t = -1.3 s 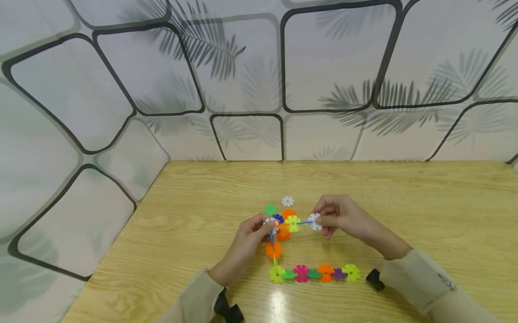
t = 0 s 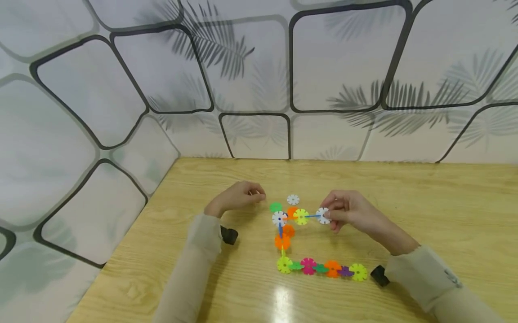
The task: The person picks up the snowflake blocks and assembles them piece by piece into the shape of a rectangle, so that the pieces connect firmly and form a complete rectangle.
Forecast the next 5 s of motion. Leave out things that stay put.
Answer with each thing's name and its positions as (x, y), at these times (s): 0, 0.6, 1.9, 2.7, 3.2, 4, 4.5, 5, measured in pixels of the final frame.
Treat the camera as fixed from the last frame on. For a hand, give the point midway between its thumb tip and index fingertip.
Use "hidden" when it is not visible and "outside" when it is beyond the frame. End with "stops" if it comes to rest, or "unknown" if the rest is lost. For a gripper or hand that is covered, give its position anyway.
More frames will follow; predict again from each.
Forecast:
multicolored snowflake block chain: (282, 242) (281, 246) (270, 242) (271, 241) (272, 242) (274, 241) (272, 242) (269, 241)
white snowflake block: (293, 199) (293, 199) (292, 200) (306, 197) (320, 203) (328, 213) (325, 216) (322, 216)
left hand: (264, 196) (282, 218) (281, 221) (280, 222) (280, 220) (280, 219) (284, 219) (284, 215)
right hand: (323, 212) (319, 211) (291, 197) (305, 197) (323, 203) (331, 217) (327, 220) (324, 222)

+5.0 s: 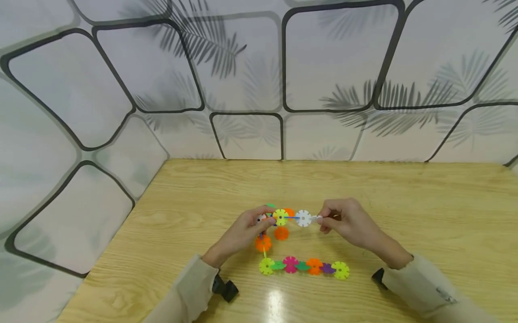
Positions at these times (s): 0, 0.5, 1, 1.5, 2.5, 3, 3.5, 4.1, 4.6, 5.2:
multicolored snowflake block chain: (263, 243) (263, 244) (262, 244) (260, 243) (254, 240) (252, 240) (252, 241) stops
white snowflake block: (316, 217) (316, 218) (314, 218) (313, 215) (305, 207) (306, 210) stops
orange snowflake block: (288, 214) (288, 214) (288, 214) (288, 214) (288, 214) (286, 215) (296, 203) (311, 205) (318, 208) (316, 211)
left hand: (278, 217) (278, 218) (278, 219) (277, 221) (268, 213) (270, 215) stops
right hand: (318, 223) (317, 223) (315, 224) (313, 220) (292, 211) (288, 210) (295, 205) (309, 204) (315, 206) (314, 208)

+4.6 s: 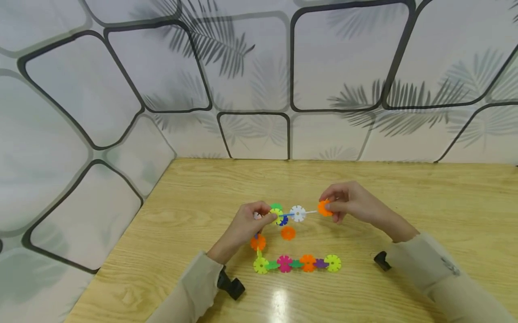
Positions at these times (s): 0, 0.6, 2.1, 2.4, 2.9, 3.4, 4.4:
multicolored snowflake block chain: (258, 242) (258, 244) (260, 246) (265, 246) (296, 276) (322, 292) (326, 300)
white snowflake block: (311, 212) (311, 212) (313, 214) (311, 206) (302, 210) (301, 224) (298, 228)
orange snowflake block: (325, 208) (324, 211) (322, 213) (322, 203) (307, 201) (303, 212) (297, 216)
left hand: (276, 216) (275, 218) (277, 218) (278, 216) (282, 236) (297, 260) (302, 259)
right hand: (322, 205) (321, 208) (320, 212) (337, 261) (357, 230) (347, 215) (341, 208)

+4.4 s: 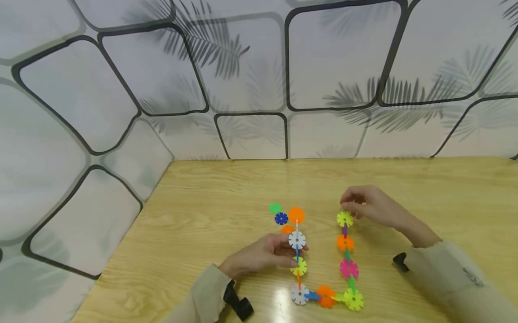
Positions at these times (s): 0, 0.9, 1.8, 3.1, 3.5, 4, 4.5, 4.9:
multicolored snowflake block chain: (326, 297) (327, 302) (320, 303) (320, 307) (320, 307) (317, 307) (310, 303) (309, 302)
white snowflake block: (297, 227) (298, 231) (299, 224) (292, 233) (291, 233) (289, 233) (280, 228) (280, 228)
orange snowflake block: (296, 215) (298, 219) (300, 214) (293, 221) (291, 222) (290, 222) (279, 215) (279, 216)
green snowflake block: (275, 208) (273, 207) (308, 202) (306, 222) (303, 222) (300, 221) (291, 214) (291, 215)
left hand: (302, 257) (302, 263) (298, 241) (293, 224) (292, 223) (290, 223) (279, 218) (278, 216)
right hand: (339, 206) (276, 207) (310, 203) (308, 226) (305, 226) (302, 226) (300, 214) (289, 213)

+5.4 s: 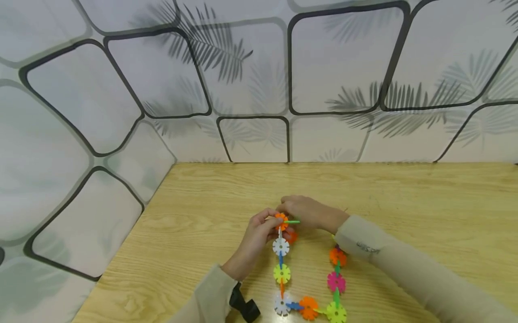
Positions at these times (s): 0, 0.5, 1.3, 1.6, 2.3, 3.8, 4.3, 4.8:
white snowflake block: (280, 233) (281, 234) hidden hidden (279, 235) (269, 234) stops
orange snowflake block: (280, 221) (281, 221) (279, 221) (279, 221) (278, 222) (267, 220) stops
green snowflake block: (293, 222) (294, 222) (291, 222) (292, 222) (291, 221) (280, 219) hidden hidden
dark blue snowflake block: hidden hidden (302, 213) (305, 215) (303, 221) (288, 219) stops
right hand: (284, 223) (285, 219) (300, 212) (303, 213) (302, 217) (297, 219) (298, 228) (294, 232)

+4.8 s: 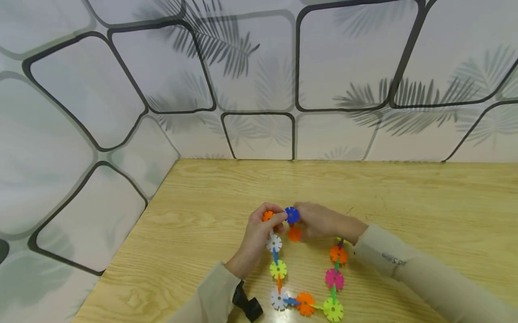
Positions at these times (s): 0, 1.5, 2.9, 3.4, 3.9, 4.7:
multicolored snowflake block chain: (305, 303) (307, 307) (314, 313) (312, 311) (308, 306) (315, 307)
orange snowflake block: (269, 216) (271, 220) (280, 224) (280, 221) (283, 218) (287, 219)
green snowflake block: hidden (282, 219) (292, 227) (292, 224) (294, 219) (297, 220)
dark blue snowflake block: (291, 215) (292, 218) (302, 227) (302, 224) (304, 222) (307, 223)
orange snowflake block: (295, 234) (307, 217) (316, 227) (315, 224) (317, 223) (319, 222)
left hand: (285, 212) (291, 215) (302, 224) (303, 221) (307, 220) (309, 220)
right hand: (299, 231) (310, 219) (325, 225) (335, 234) (334, 226) (326, 220)

